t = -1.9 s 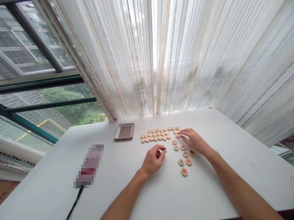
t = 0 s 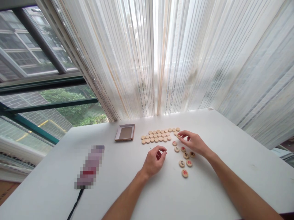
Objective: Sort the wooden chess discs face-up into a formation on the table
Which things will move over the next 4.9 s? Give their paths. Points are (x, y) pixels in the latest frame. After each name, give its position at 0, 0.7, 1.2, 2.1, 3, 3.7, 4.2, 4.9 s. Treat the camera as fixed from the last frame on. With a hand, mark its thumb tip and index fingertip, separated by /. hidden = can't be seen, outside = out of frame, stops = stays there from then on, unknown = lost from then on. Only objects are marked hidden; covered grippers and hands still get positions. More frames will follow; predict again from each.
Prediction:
round wooden chess disc with black character: (179, 136) (165, 148) (166, 149) (166, 152) (167, 151) (166, 150) (167, 153) (167, 149)
right hand: (179, 138)/(178, 137) (168, 147)/(166, 149) (168, 147)/(168, 149) (168, 155)/(168, 152) (169, 149)/(169, 151) (169, 155)/(167, 151) (168, 157)/(166, 153) (169, 152)/(167, 149)

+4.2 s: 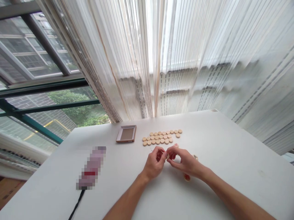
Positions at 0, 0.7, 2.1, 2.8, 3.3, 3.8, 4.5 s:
left hand: (167, 153)/(166, 154) (169, 156)/(166, 150) (169, 156)/(167, 150) (167, 153)/(167, 153) (170, 156)/(167, 150) stops
right hand: (169, 160)/(167, 156) (170, 155)/(168, 152) (171, 154)/(169, 152) (170, 159)/(169, 156) (172, 154)/(169, 151) (170, 153)/(172, 155) (171, 158)/(169, 155)

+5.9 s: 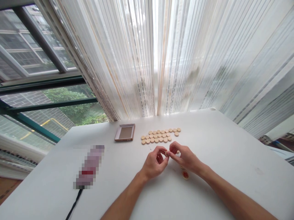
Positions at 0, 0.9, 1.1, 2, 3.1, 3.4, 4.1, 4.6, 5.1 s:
round wooden chess disc with black character: (166, 153) (166, 155) (166, 153) (167, 152) (167, 152) (167, 153) (167, 153) (167, 152) (179, 142)
left hand: (169, 158)/(167, 152) (166, 153)/(165, 151) (165, 151)/(165, 150) (169, 157)/(166, 151) (169, 158)/(167, 151) (169, 159)/(167, 152) (165, 152)/(166, 152) (169, 157)/(166, 151) (168, 157)/(166, 150)
right hand: (169, 152)/(172, 153) (169, 157)/(168, 155) (169, 156)/(168, 154) (170, 153)/(169, 153) (169, 154)/(169, 154) (169, 153)/(169, 154) (169, 157)/(168, 154) (169, 154)/(168, 153) (181, 143)/(178, 142)

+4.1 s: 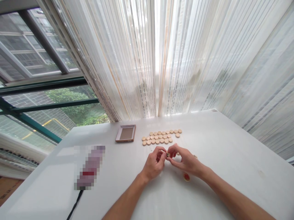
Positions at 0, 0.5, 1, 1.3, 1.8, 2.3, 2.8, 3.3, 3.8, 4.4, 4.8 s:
round wooden chess disc with black character: (168, 155) (168, 153) (180, 143) (180, 151) (179, 157) (180, 158) stops
left hand: (166, 153)/(167, 153) (170, 158)/(167, 152) (169, 158)/(167, 151) (168, 157)/(168, 153) (169, 157)/(168, 153) (169, 158)/(169, 154) (168, 157)/(169, 154) (168, 156)/(168, 154) (173, 164)/(182, 157) (172, 164)/(181, 157) (169, 161)/(174, 157)
right hand: (170, 159)/(169, 155) (170, 155)/(169, 154) (182, 144)/(180, 143) (181, 153)/(181, 154) (178, 157)/(183, 160) (180, 153)/(184, 157) (181, 155)/(187, 157) (186, 138)/(187, 141) (188, 135)/(182, 132) (187, 137)/(179, 132) (185, 136)/(181, 134)

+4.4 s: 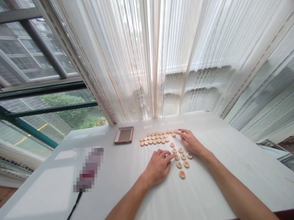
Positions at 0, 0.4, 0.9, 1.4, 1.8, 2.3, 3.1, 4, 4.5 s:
round wooden chess disc with black character: (176, 131) (179, 134) (173, 140) (162, 151) (164, 153) (161, 150) (164, 150) (164, 166) (163, 182)
left hand: (169, 163)/(177, 155) (166, 160)/(171, 156) (165, 156)/(167, 151) (166, 156)/(166, 151) (168, 156)/(166, 151) (163, 150)/(163, 147) (166, 154)/(165, 148) (164, 166)/(164, 162) (164, 185)/(164, 179)
right hand: (182, 137)/(175, 132) (180, 136)/(177, 134) (175, 141)/(173, 140) (165, 150)/(164, 154) (165, 149)/(166, 153) (173, 141)/(172, 142) (168, 154)/(165, 150) (166, 170)/(163, 162) (166, 184)/(163, 178)

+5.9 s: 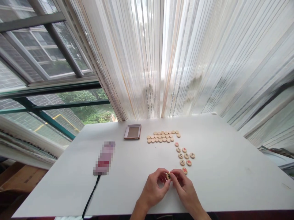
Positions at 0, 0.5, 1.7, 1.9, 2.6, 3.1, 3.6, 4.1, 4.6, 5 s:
round wooden chess disc with black character: (169, 176) (168, 173) (168, 174) (167, 176) (166, 177) (167, 175) (175, 170) (178, 169) stops
left hand: (170, 180)/(170, 174) (169, 178)/(170, 171) (167, 174)/(168, 173) (165, 172)/(167, 173) (167, 172)/(166, 174) (167, 173)/(167, 172) (176, 169)/(175, 169) (178, 168)/(178, 167) (179, 173)/(180, 167) (179, 173)/(180, 170)
right hand: (172, 174)/(170, 174) (171, 176)/(169, 171) (171, 176)/(168, 173) (169, 179)/(167, 173) (168, 179)/(165, 173) (169, 178)/(166, 172) (198, 179)/(193, 172) (193, 175)/(187, 168) (191, 176)/(186, 168) (190, 176)/(186, 169)

